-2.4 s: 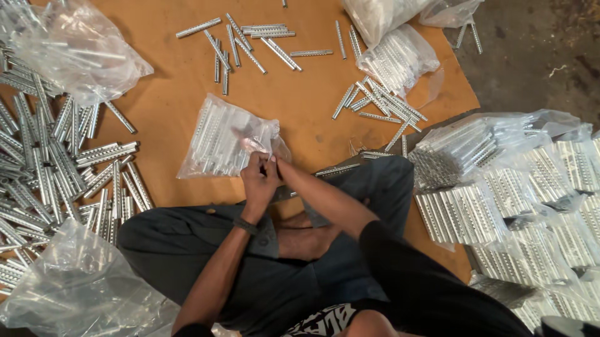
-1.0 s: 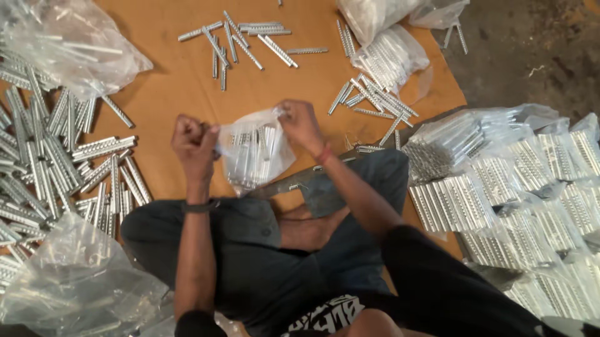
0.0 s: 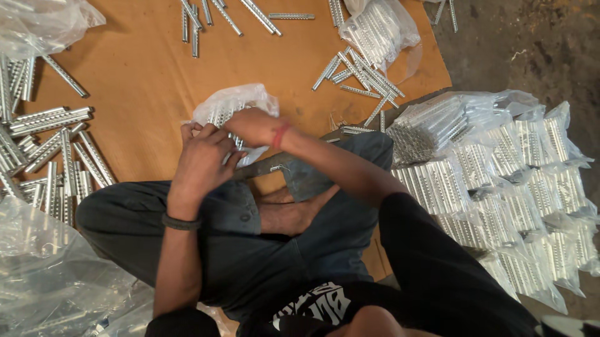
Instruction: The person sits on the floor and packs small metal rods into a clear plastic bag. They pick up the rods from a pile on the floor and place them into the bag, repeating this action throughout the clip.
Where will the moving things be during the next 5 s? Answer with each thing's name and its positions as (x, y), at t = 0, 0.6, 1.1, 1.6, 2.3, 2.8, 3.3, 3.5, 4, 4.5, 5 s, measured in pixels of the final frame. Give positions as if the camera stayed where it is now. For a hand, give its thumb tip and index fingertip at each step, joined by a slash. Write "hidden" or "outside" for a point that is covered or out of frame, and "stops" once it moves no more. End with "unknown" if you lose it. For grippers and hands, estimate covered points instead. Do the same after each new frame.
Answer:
clear plastic bag of metal rods: (234, 122) (234, 128) (235, 104) stops
bunch of perforated metal rods: outside outside outside outside outside (310, 73) (300, 58) (294, 88) (283, 94) (289, 95) (328, 82)
bunch of perforated metal rods: (202, 17) (202, 17) (202, 17) outside (272, 54) (275, 63) stops
left hand: (242, 155)/(231, 151) (204, 124)/(185, 126) (177, 60)/(128, 61) (198, 55)/(130, 37) (257, 53)/(255, 19) (255, 41)/(251, 1) (177, 54)/(168, 31) (122, 63)/(107, 54) (114, 65)/(108, 61) (117, 66)/(109, 59) (155, 49)/(151, 53)
right hand: (245, 140)/(238, 135) (276, 146)/(269, 137) (282, 27)/(288, 17) outside (285, 46)/(293, 33) (325, 37)/(311, 21) (322, 48)/(322, 42) (317, 81)/(318, 72) (306, 94)/(313, 87) (297, 79)/(304, 73) (308, 64)/(318, 63)

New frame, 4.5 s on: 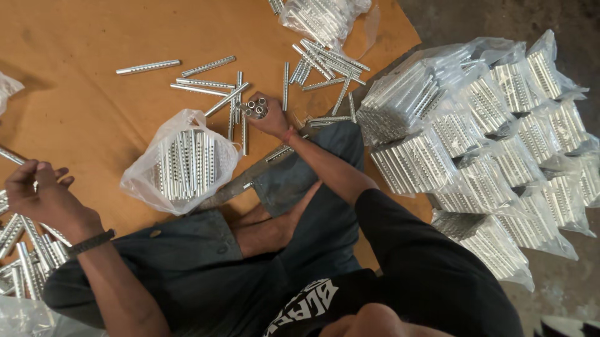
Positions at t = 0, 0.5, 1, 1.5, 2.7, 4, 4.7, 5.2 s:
bunch of perforated metal rods: (255, 108) (285, 91) (212, 154) (204, 164) hidden hidden hidden hidden
bunch of perforated metal rods: (225, 96) (225, 96) (225, 96) (225, 96) (247, 73) (252, 99) (226, 101) (262, 102)
left hand: (46, 171)/(34, 168) (72, 152)/(71, 156) (54, 160)/(58, 165) (56, 158)/(58, 162) (71, 159)/(69, 163) (86, 151)/(85, 153) (95, 149)/(96, 152) (99, 149)/(96, 153)
right hand: (244, 114)/(249, 107) (241, 113)/(252, 107) (195, 186)/(173, 180) (186, 176)/(166, 180) (229, 82)/(232, 78) (232, 108)/(242, 109) (220, 115)/(225, 107) (239, 110)/(244, 106)

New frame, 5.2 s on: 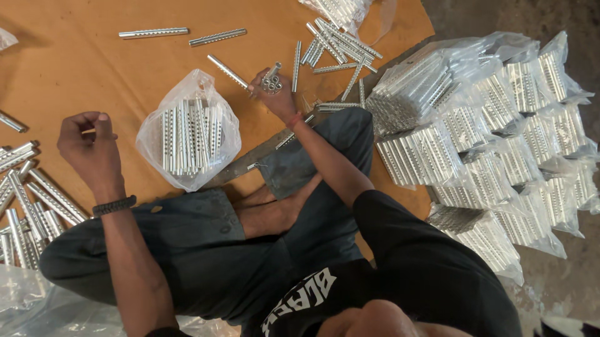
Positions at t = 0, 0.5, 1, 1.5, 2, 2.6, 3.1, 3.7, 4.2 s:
bunch of perforated metal rods: (272, 81) (284, 73) (189, 145) (183, 150) hidden hidden hidden hidden hidden
bunch of perforated metal rods: hidden hidden hidden hidden (231, 45) (174, 3) (162, 21) (304, 23) (297, 39)
left hand: (102, 115)/(99, 120) (114, 115)/(110, 117) (152, 146)/(135, 136) (132, 147)/(113, 136) (61, 94)/(76, 117) (61, 73)/(78, 86) (62, 66)/(82, 82) (112, 94)/(121, 111) (111, 95)/(120, 111)
right hand: (250, 87)/(257, 83) (251, 85)/(259, 84) (189, 163)/(179, 153) (185, 152)/(161, 143) (236, 65)/(241, 48) (184, 12)/(183, 4) (160, 30)/(172, 18) (293, 32)/(298, 37) (292, 55)/(301, 54)

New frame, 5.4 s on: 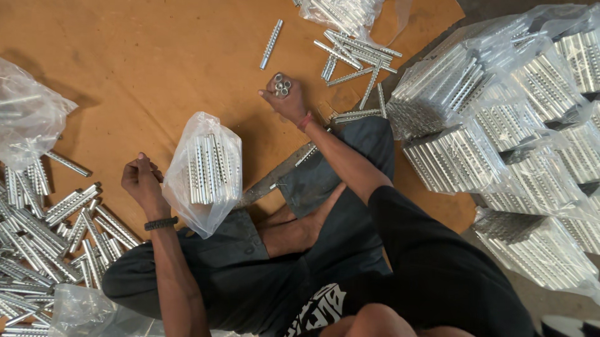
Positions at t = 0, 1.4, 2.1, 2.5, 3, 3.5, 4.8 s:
bunch of perforated metal rods: (281, 85) (268, 71) (263, 104) (225, 152) (196, 174) hidden hidden
bunch of perforated metal rods: (357, 51) (357, 51) (357, 51) (357, 51) (357, 51) (353, 52) (290, 71)
left hand: (140, 155)/(148, 166) (126, 152)/(139, 162) (99, 164)/(117, 171) (137, 204)/(122, 201) (154, 206)/(141, 203) (113, 178)/(116, 185) (136, 162)/(142, 171)
right hand: (261, 92)/(274, 93) (257, 81)/(256, 79) (251, 117)/(254, 110) (205, 174)/(218, 161) (190, 169)/(176, 173) (301, 49)/(322, 39) (274, 80)/(283, 77)

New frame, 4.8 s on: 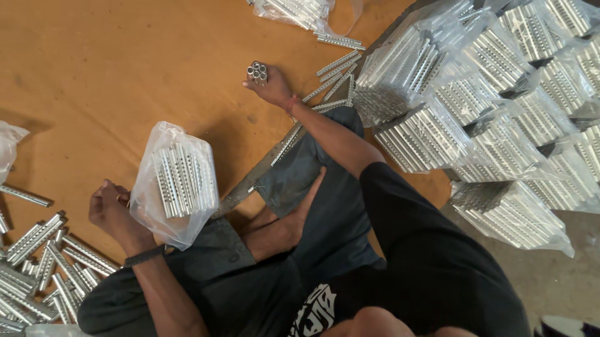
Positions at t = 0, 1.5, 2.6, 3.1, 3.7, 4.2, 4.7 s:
bunch of perforated metal rods: (257, 72) (266, 66) (276, 115) (324, 76) (312, 32) (257, 86) (247, 90)
left hand: (104, 184)/(113, 192) (89, 190)/(105, 197) (112, 190)/(106, 183) (116, 195)/(126, 202) (108, 183)/(121, 193) (103, 182)/(112, 190) (113, 173)/(121, 183)
right hand: (241, 82)/(250, 78) (251, 95)/(250, 89) (265, 133)/(260, 124) (310, 99)/(303, 71) (276, 56)/(281, 46) (229, 100)/(231, 93) (228, 101)/(232, 95)

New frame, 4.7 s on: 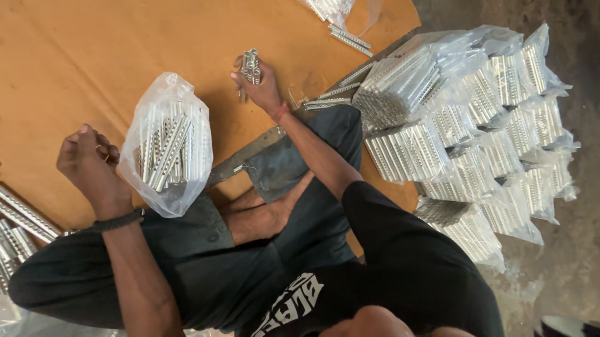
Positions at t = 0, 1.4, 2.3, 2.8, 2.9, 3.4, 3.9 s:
clear plastic bag of metal rods: (168, 144) (168, 144) (168, 144) (162, 159) (167, 154) (163, 144) (164, 142)
bunch of perforated metal rods: (249, 69) (315, 92) (235, 115) (148, 177) (160, 172) hidden hidden
bunch of perforated metal rods: (330, 99) (330, 99) (330, 99) (330, 99) (330, 99) (327, 105) (318, 113)
left hand: (83, 127)/(93, 141) (85, 143)/(92, 155) (85, 146)/(87, 148) (103, 178)/(93, 169) (108, 177)/(102, 169) (108, 168)/(117, 177) (110, 169)/(121, 172)
right hand: (234, 76)/(239, 71) (314, 101)/(313, 88) (203, 129)/(211, 117) (159, 163)/(139, 165) (163, 157)/(145, 156) (337, 81)/(332, 71) (326, 110)/(317, 106)

